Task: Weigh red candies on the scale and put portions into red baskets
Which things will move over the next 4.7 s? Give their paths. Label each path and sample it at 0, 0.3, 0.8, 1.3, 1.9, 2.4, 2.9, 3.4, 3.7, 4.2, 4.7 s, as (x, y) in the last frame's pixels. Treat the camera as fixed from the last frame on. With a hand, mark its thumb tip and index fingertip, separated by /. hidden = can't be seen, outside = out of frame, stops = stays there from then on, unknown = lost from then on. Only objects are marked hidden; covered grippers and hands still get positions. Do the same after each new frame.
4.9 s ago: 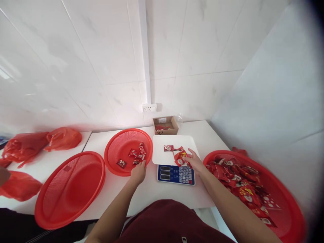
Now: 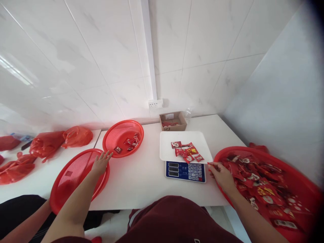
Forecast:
red plastic basket: (123, 138) (124, 138) (117, 137) (102, 137) (111, 129) stops
red plastic basket: (79, 182) (79, 182) (79, 182) (79, 182) (138, 155) stops
dark red packet with white logo: (176, 144) (176, 144) (176, 144) (176, 144) (176, 144) (176, 144) (176, 144) (176, 144) (178, 143) (164, 144) hidden
small red candy packet: (179, 153) (179, 153) (179, 153) (179, 153) (179, 153) (181, 151) (147, 155) (143, 156) (143, 156) (143, 156) hidden
left hand: (102, 166)/(113, 154) (109, 165)/(115, 154) (112, 159)/(110, 154) (107, 156)/(101, 152) (152, 168)/(152, 160) (180, 156)/(184, 151) (149, 156)/(149, 150) (162, 150)/(164, 148) (178, 145)/(179, 143) (163, 146)/(166, 141) (147, 153)/(147, 148)

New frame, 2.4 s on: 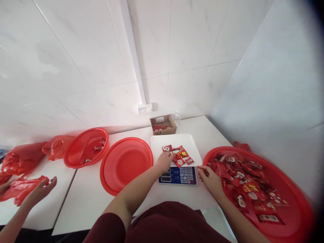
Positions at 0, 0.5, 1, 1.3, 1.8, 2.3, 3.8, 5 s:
dark red packet with white logo: (167, 148) (167, 148) (167, 148) (169, 148) (155, 150) hidden hidden hidden
red and yellow candy packet: (181, 153) (181, 153) (181, 153) (181, 153) (181, 153) (181, 153) (140, 166) (141, 165)
small red candy packet: (172, 156) (138, 162) (134, 164) (134, 164) (134, 164) hidden hidden hidden
left hand: (171, 160)/(175, 155) (140, 163)/(140, 157) (153, 156)/(155, 153) (168, 149)/(170, 147) (154, 152)/(157, 146) (138, 161)/(138, 155) (139, 158)/(137, 164) (140, 161)/(137, 162)

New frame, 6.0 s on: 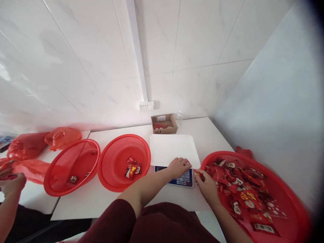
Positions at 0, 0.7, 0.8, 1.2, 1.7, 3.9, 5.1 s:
red plastic basket: (124, 163) (124, 163) (124, 163) (122, 158) (122, 156) stops
pair of red and white candy packets: (184, 164) (138, 155) (134, 154) stops
small orange-red candy: (196, 171) (194, 173) (193, 173) (167, 151) stops
small orange-red candy: hidden hidden hidden hidden hidden (238, 195) (169, 155)
left hand: (188, 171)/(190, 166) (148, 167)/(145, 158) (147, 172)/(144, 163) (146, 166)/(144, 164) (143, 171)/(143, 161) (155, 187)/(156, 175) (147, 184)/(148, 174)
right hand: (195, 173)/(194, 171) (195, 173)/(194, 172) (195, 174)/(194, 172) (179, 166)/(179, 157) (218, 198)/(220, 194) (239, 186)/(244, 187) (187, 161)/(189, 160)

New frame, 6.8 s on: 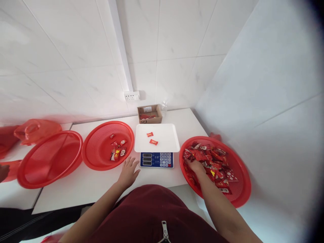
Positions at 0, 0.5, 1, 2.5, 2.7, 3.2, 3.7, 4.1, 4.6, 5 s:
handful of red patterned candies: hidden hidden hidden (166, 138) (165, 138) (163, 140) (158, 143) stops
small white and red candy: hidden hidden hidden hidden hidden hidden hidden hidden (185, 152) (175, 147)
left hand: (137, 169)/(139, 162) (136, 171)/(138, 164) (138, 169)/(140, 162) (129, 172)/(131, 165) stops

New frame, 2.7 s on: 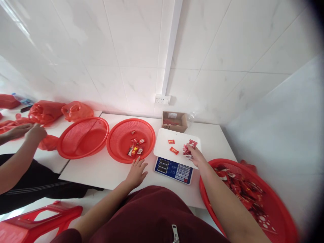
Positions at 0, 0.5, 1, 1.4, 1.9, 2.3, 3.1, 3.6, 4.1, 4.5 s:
handful of red patterned candies: (189, 149) (186, 150) (180, 152) stops
small white and red candy: hidden hidden hidden hidden (209, 171) (197, 162) (191, 157) stops
left hand: (145, 172)/(148, 165) (145, 172)/(148, 165) (145, 172)/(148, 165) (145, 172)/(148, 165) (146, 171)/(148, 164) (147, 171)/(149, 164) (151, 177)/(154, 171) (151, 177)/(154, 170) (118, 159)/(116, 145) (110, 153)/(110, 144)
right hand: (185, 143)/(187, 146) (189, 143)/(191, 146) (186, 146)/(188, 144) (187, 148)/(187, 144) (207, 165)/(210, 160) (198, 158)/(201, 154) (199, 177)/(204, 172) stops

